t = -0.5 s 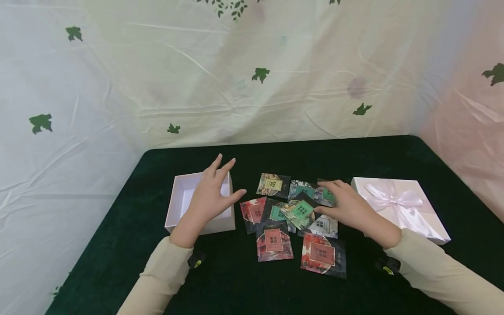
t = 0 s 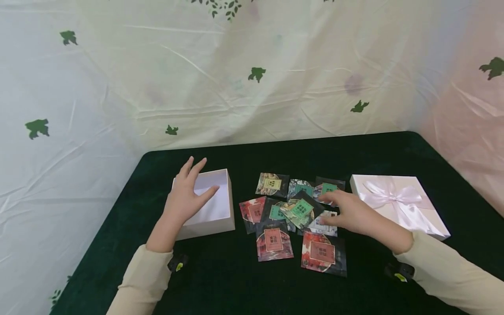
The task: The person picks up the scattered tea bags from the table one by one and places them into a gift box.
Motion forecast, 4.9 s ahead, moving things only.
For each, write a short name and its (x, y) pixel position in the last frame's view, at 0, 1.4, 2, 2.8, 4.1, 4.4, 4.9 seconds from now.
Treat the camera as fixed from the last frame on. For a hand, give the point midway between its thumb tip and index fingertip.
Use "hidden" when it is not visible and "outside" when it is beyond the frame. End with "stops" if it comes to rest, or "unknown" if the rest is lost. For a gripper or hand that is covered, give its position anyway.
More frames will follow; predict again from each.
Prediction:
red and black tea bag: (324, 254) (324, 254) (319, 253) (320, 253) (319, 239) (310, 229) (298, 210)
left hand: (212, 173) (169, 182) (172, 190) stops
right hand: (318, 210) (317, 247) (316, 251) (319, 251) (321, 225) (315, 214) (307, 195)

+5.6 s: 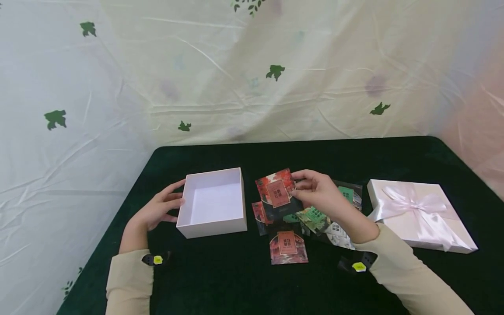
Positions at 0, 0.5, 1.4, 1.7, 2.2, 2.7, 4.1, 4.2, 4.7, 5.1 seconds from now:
red and black tea bag: (279, 194) (258, 189) (228, 188) (220, 191) (209, 195) (207, 199) (214, 208) stops
right hand: (293, 183) (271, 178) (238, 176) (228, 180) (216, 185) (211, 188) (232, 185) (237, 185) (262, 189) (279, 196)

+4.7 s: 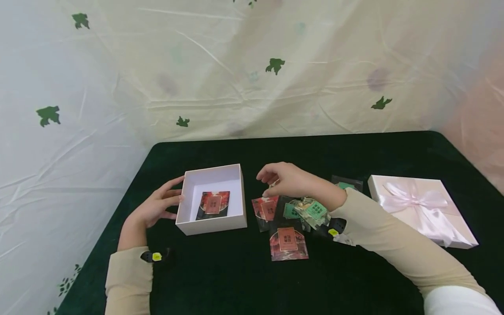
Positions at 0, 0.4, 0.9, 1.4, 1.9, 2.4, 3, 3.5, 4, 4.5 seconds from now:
green and black tea bag: (313, 212) (313, 212) (313, 212) (313, 212) (314, 213) (314, 213) (314, 214) (321, 214) (333, 211) (335, 203)
right hand: (262, 187) (279, 194) (295, 199) (310, 207) (313, 211) (314, 211) (313, 210) (318, 204) (330, 201) (338, 194)

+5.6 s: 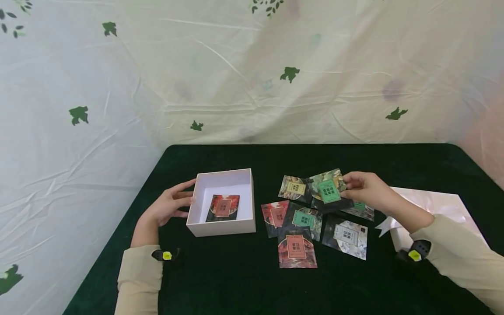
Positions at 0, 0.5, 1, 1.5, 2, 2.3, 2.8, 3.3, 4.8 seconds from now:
green and black tea bag: (330, 191) (323, 187) (303, 183) (281, 182) (260, 183) (250, 186) (235, 193) (230, 195) (234, 207)
right hand: (340, 189) (334, 185) (316, 181) (294, 180) (272, 180) (260, 183) (245, 187) (239, 190) (272, 215)

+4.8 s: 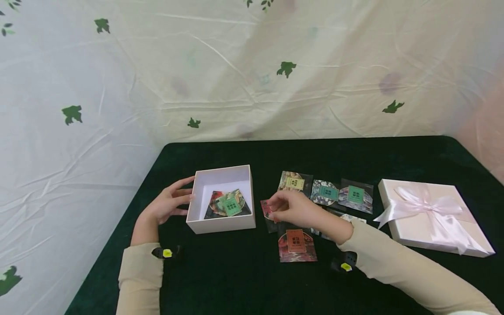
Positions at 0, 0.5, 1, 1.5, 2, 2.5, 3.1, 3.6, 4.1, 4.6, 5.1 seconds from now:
pink-red and black tea bag: (297, 242) (297, 242) (297, 242) (297, 242) (297, 242) (296, 241) (294, 240) (293, 235) (291, 231) (288, 225) (276, 211)
right hand: (271, 211) (288, 220) (295, 227) (297, 232) (296, 231) (298, 229) (299, 225) (297, 229) (298, 222) (296, 216) (287, 203)

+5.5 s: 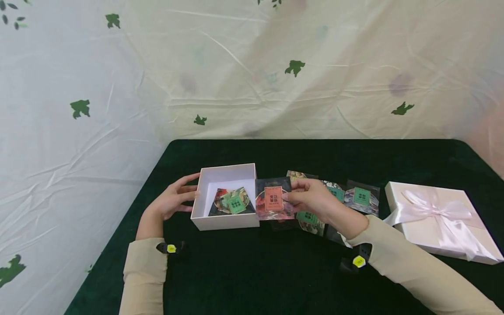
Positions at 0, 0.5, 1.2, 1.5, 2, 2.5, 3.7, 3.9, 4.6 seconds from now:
pink-red and black tea bag: (274, 199) (263, 187) (246, 184) (242, 184) (237, 204) stops
right hand: (284, 193) (275, 182) (256, 177) (250, 178) (245, 181) (249, 182) (289, 192) (297, 195) (320, 202)

